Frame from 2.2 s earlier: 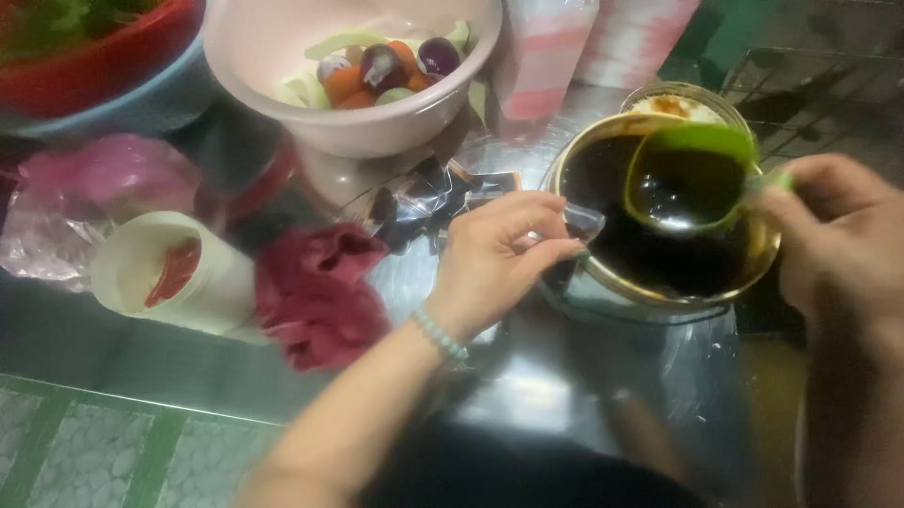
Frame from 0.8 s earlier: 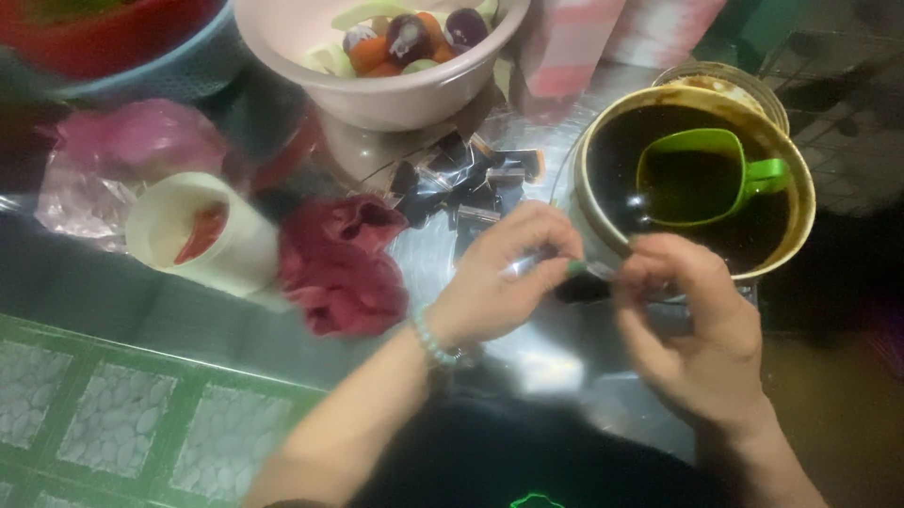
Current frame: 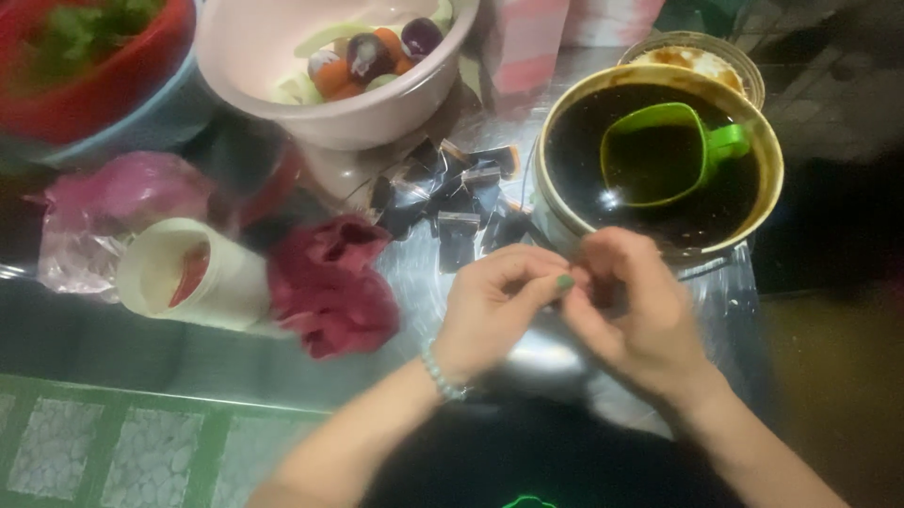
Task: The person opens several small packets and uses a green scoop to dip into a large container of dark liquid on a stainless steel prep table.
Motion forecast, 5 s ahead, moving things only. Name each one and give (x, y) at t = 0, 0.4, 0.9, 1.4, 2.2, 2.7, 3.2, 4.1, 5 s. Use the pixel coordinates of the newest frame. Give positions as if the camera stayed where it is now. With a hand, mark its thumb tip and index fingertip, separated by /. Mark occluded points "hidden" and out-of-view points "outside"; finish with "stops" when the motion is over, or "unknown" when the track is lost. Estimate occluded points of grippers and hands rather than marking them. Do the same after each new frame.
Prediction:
small clear zip bag: (576, 286) (530, 262) (455, 186) hidden hidden hidden hidden hidden hidden
small clear zip bag: hidden hidden hidden hidden (574, 315) (543, 279) (525, 261) (531, 269) (552, 290)
left hand: (559, 281)/(570, 283) (499, 233)/(498, 236) (476, 180)/(436, 151) (557, 317)/(532, 310) (562, 315)/(566, 303) (535, 276)/(531, 275) (535, 278)/(542, 281) (529, 281)/(536, 287) (515, 330)/(539, 300)
right hand: (569, 293)/(589, 242) (592, 280)/(601, 250) (630, 363)/(649, 352) (619, 347)/(619, 318) (581, 318)/(582, 300) (560, 295)/(550, 266) (561, 297)/(546, 273) (543, 293)/(537, 271) (575, 299)/(571, 286)

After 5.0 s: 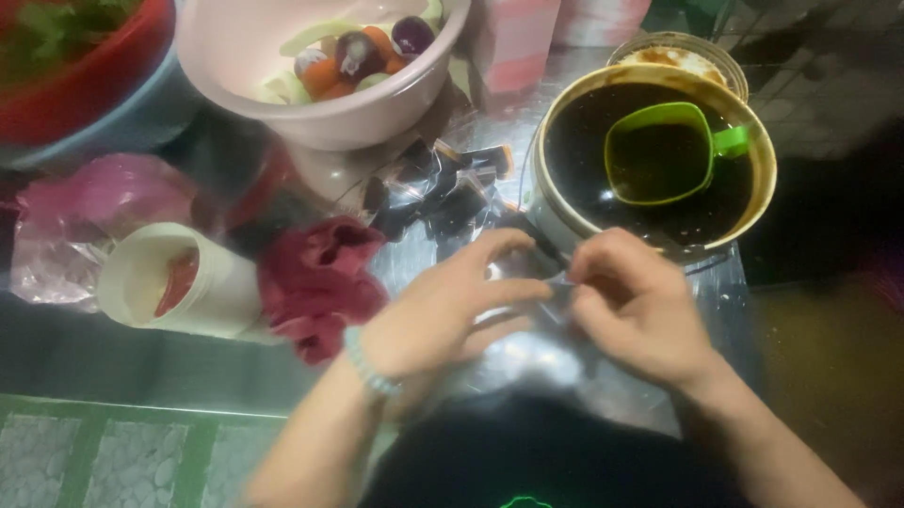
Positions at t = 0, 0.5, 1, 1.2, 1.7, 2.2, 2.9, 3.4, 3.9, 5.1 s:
green plastic scoop: (661, 154) (661, 154) (634, 164) (636, 146) (662, 125) (673, 113) (670, 151) (661, 150) stops
small clear zip bag: (557, 286) (508, 217) (549, 215) (561, 212) (573, 216) (565, 232) (562, 223) (575, 236) (589, 239) (523, 198)
left hand: (520, 327)/(545, 297) (498, 239)/(492, 225) (533, 237)/(537, 225) (546, 234)/(550, 223) (564, 235)/(557, 223) (562, 235)/(555, 223) (557, 224)/(550, 215) (557, 228)/(563, 201) (559, 230)/(565, 217) (484, 173)/(484, 177)
right hand: (578, 295)/(575, 282) (704, 186)/(729, 107) (665, 202)/(661, 176) (705, 151)/(703, 145) (745, 137)/(755, 111) (757, 122)/(780, 107) (731, 161)/(741, 154) (604, 254)/(592, 234) (633, 240)/(647, 190) (593, 238)/(615, 183)

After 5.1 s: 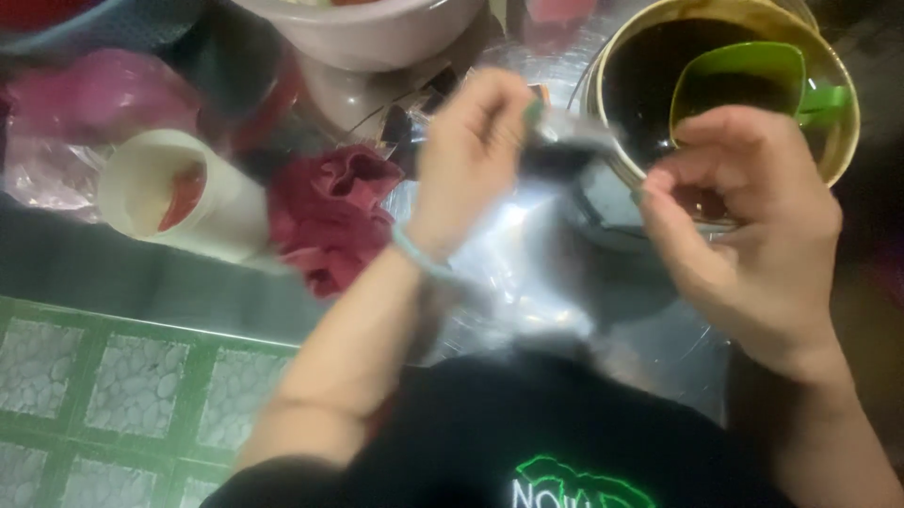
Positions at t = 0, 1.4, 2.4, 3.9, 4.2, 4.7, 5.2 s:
small clear zip bag: (564, 144) (520, 38) stops
small clear zip bag: hidden hidden (542, 207) (538, 202) (526, 205) (614, 181) (607, 194)
left hand: (527, 108)/(526, 112) (527, 254)/(519, 236) (541, 219)/(536, 206) (537, 215)/(539, 204) (527, 218)/(517, 218) (577, 244)/(606, 198) (601, 230)/(591, 212)
right hand: (653, 190)/(691, 126) (540, 274)/(551, 249) (553, 236)/(549, 201) (553, 221)/(548, 190) (553, 238)/(534, 192) (616, 208)/(614, 151) (631, 199)/(645, 104)

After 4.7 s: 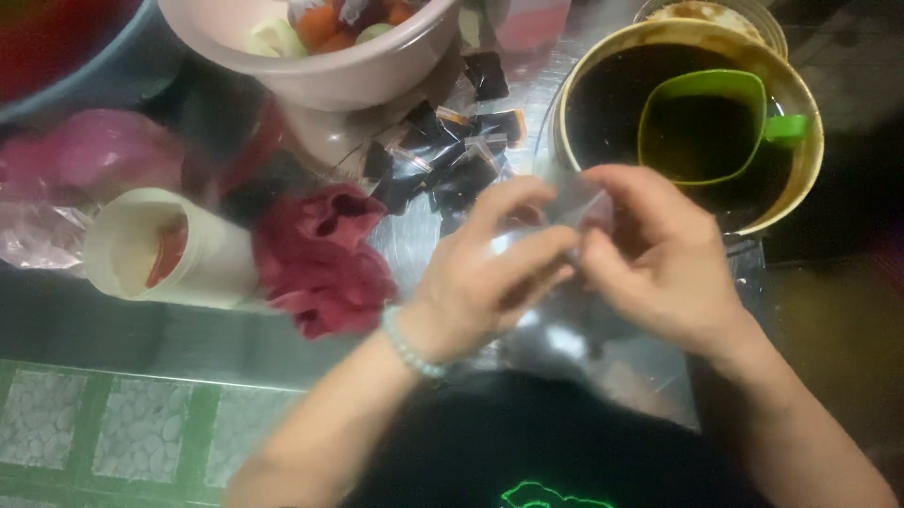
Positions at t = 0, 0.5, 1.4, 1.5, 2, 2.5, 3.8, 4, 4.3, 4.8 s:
green plastic scoop: (705, 127) (705, 127) (643, 121) (664, 111) (697, 96) (717, 83) (696, 125) stops
small clear zip bag: (579, 216) (572, 229) (578, 201) (580, 200) (587, 195) (580, 208) (585, 240) (581, 253) (583, 250) (573, 275)
left hand: (549, 279)/(570, 236) (569, 266)/(555, 251) (560, 225)/(555, 214) (559, 223)/(560, 212) (574, 213)/(569, 197) (574, 215)/(568, 199) (561, 235)/(570, 203) (555, 248)/(573, 217) (562, 242)/(568, 230) (572, 254)/(572, 247)
right hand: (585, 240)/(579, 184) (598, 232)/(602, 139) (707, 133)/(706, 132) (740, 118)/(738, 112) (790, 113)/(809, 88) (806, 104)/(836, 82) (602, 252)/(600, 224) (618, 273)/(598, 246) (614, 263)/(631, 197) (607, 267)/(628, 201)

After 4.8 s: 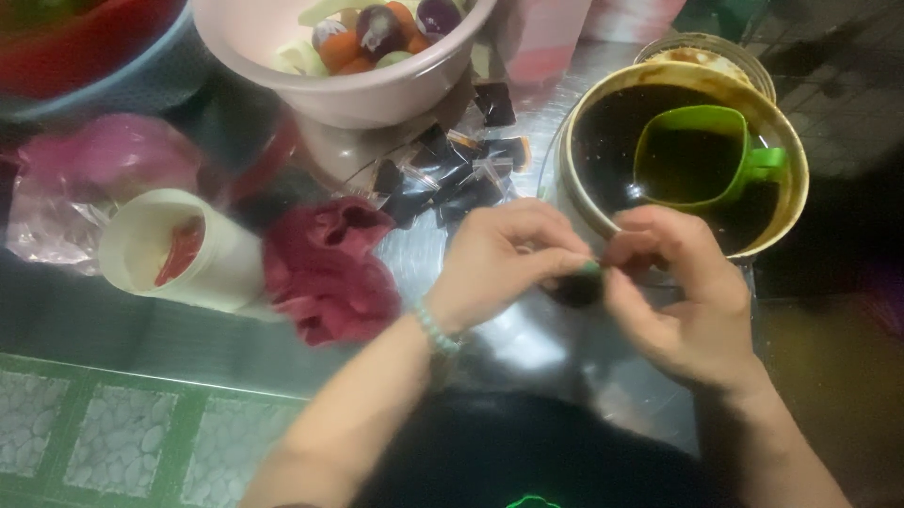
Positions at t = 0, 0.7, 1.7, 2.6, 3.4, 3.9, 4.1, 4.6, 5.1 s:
small clear zip bag: (578, 282) (577, 259) hidden hidden hidden hidden hidden hidden hidden
small clear zip bag: hidden hidden hidden hidden (542, 260) (534, 268) (539, 252) (552, 257) (533, 283)
left hand: (576, 262)/(577, 256) (562, 232)/(555, 232) (336, 283)/(327, 261) (518, 280)/(512, 261) (520, 270)/(523, 252) (532, 288)/(525, 256) (522, 274)/(524, 265) (528, 271)/(532, 265) (528, 276)/(530, 273)
right hand: (609, 275)/(631, 214) (609, 272)/(641, 209) (389, 335)/(359, 275) (577, 342)/(588, 321) (562, 311)/(563, 285) (557, 284)/(552, 264) (553, 291)/(547, 267) (554, 288)/(544, 265) (541, 282)/(539, 264)

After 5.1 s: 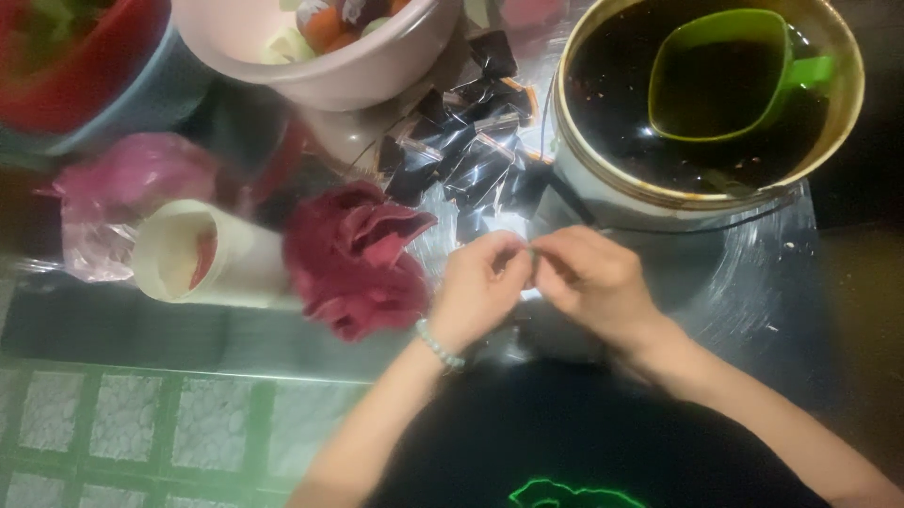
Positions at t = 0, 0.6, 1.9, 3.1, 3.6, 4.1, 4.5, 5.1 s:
green plastic scoop: (722, 75) (722, 75) (626, 78) (684, 13) outside (611, 103) stops
small clear zip bag: (531, 264) (534, 248) (535, 161) (552, 186) (544, 178) (543, 178) (547, 224) (563, 233)
left hand: (526, 256)/(531, 252) (521, 278)/(516, 258) (524, 190)/(512, 177) (550, 188)/(535, 171) (539, 181)/(532, 166) (535, 188)/(531, 170) (514, 210)/(533, 164) (547, 222)/(552, 213)
right hand: (537, 263)/(533, 244) (564, 262)/(554, 234) (628, 94)/(655, 67) (807, 23)/outside outside (619, 179)/(616, 98) (590, 253)/(571, 221) (601, 245)/(610, 161)

